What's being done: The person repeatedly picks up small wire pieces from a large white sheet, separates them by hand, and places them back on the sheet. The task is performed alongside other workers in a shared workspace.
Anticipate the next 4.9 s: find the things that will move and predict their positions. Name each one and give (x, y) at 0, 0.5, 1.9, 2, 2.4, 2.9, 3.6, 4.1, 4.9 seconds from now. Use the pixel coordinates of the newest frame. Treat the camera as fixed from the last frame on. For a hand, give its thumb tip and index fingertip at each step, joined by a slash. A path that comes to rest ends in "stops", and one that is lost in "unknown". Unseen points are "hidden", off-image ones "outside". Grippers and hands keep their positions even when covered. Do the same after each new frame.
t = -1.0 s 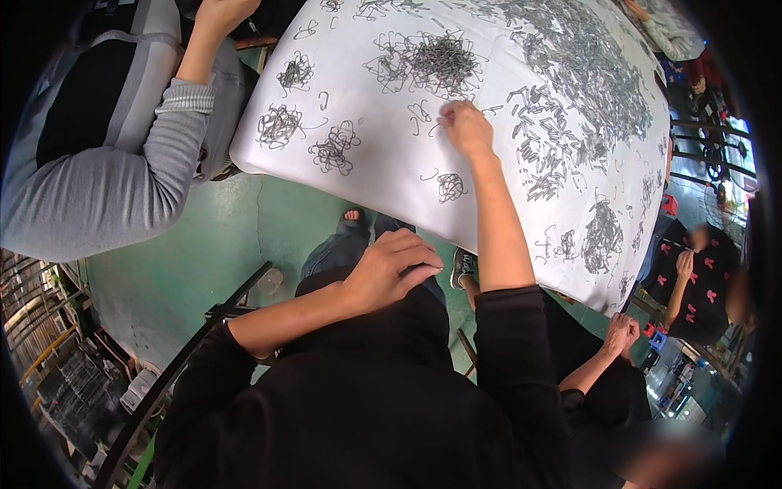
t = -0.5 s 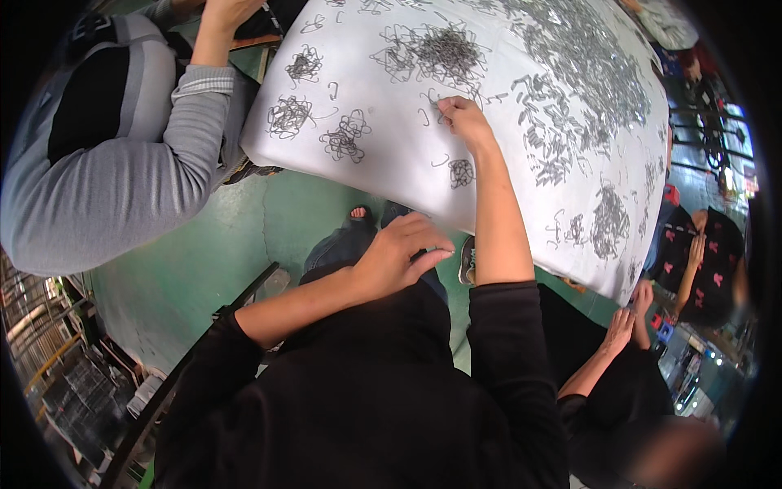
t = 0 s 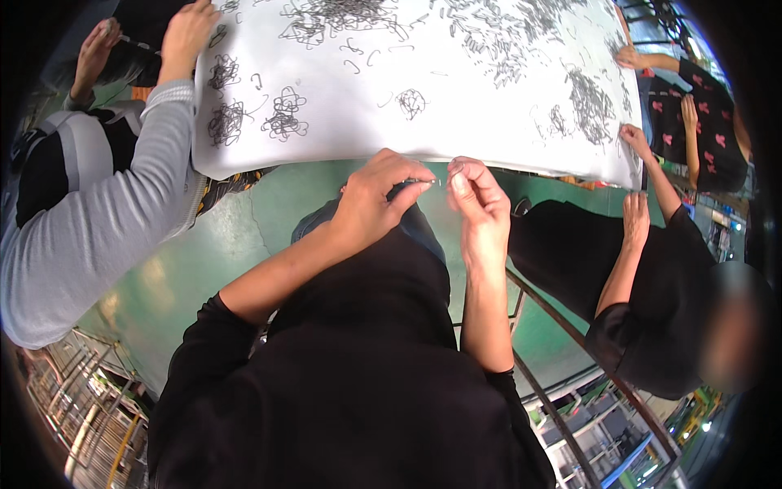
chain of linked wire pieces: (422, 182) (453, 177) (428, 174) (413, 172) (413, 175) (417, 175) (444, 183) (476, 186) (454, 185)
small bent wire hook: (445, 182) (479, 184) hidden hidden hidden hidden hidden hidden hidden
small bent wire hook: hidden hidden hidden hidden (359, 56) (415, 72) (463, 181) (489, 205) hidden
left hand: (423, 186)/(429, 176) (452, 173)/(461, 156) (425, 176)/(431, 166) (418, 178)/(422, 170) (412, 182)/(414, 172) (417, 181)/(416, 172) (443, 189)/(452, 178) (450, 88)/(455, 79) (469, 131)/(463, 129)
right hand: (456, 173)/(449, 170) (479, 184)/(482, 183) (432, 178)/(436, 172) (435, 155)/(436, 147) (366, 56)/(369, 55) (413, 77)/(413, 75) (464, 187)/(470, 188) (470, 203)/(487, 204) (455, 193)/(466, 193)

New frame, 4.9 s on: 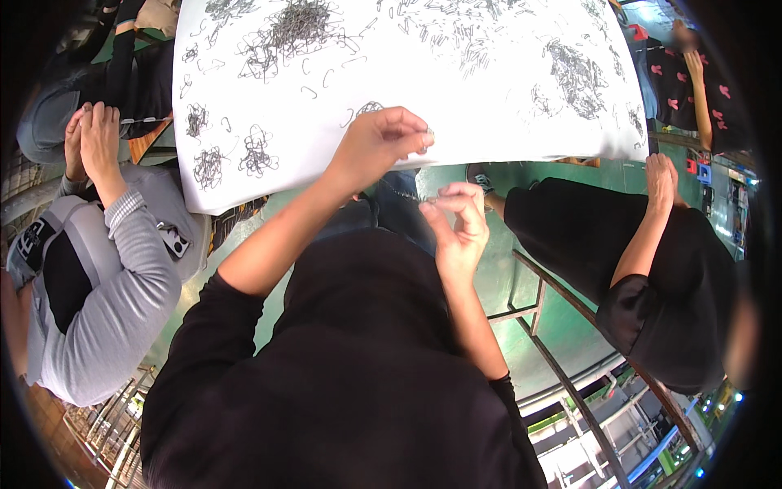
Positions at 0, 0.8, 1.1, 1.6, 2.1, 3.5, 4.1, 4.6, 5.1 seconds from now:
chain of linked wire pieces: (418, 199) (400, 201) (402, 205) (398, 206) (401, 204) (439, 189) (401, 208) (378, 206) (392, 198)
small metal link: (429, 134) (408, 201) hidden hidden hidden hidden hidden hidden hidden
small bent wire hook: hidden hidden hidden (359, 45) (382, 55) (457, 210) hidden hidden hidden
small metal link: hidden hidden hidden hidden hidden (377, 14) (415, 188) (390, 205) hidden
left hand: (426, 138)/(423, 137) (399, 205)/(403, 198) (401, 213)/(401, 203) (402, 213)/(401, 201) (401, 211)/(399, 202) (382, 29)/(376, 26) (406, 196)/(408, 189) (382, 210)/(383, 201) (391, 205)/(389, 193)
right hand: (420, 207)/(431, 206) (415, 180)/(418, 170) (365, 62)/(368, 61) (364, 43)/(365, 41) (384, 60)/(386, 60) (444, 211)/(456, 206) (400, 211)/(408, 207) (405, 150)/(407, 140) (337, 49)/(338, 47)

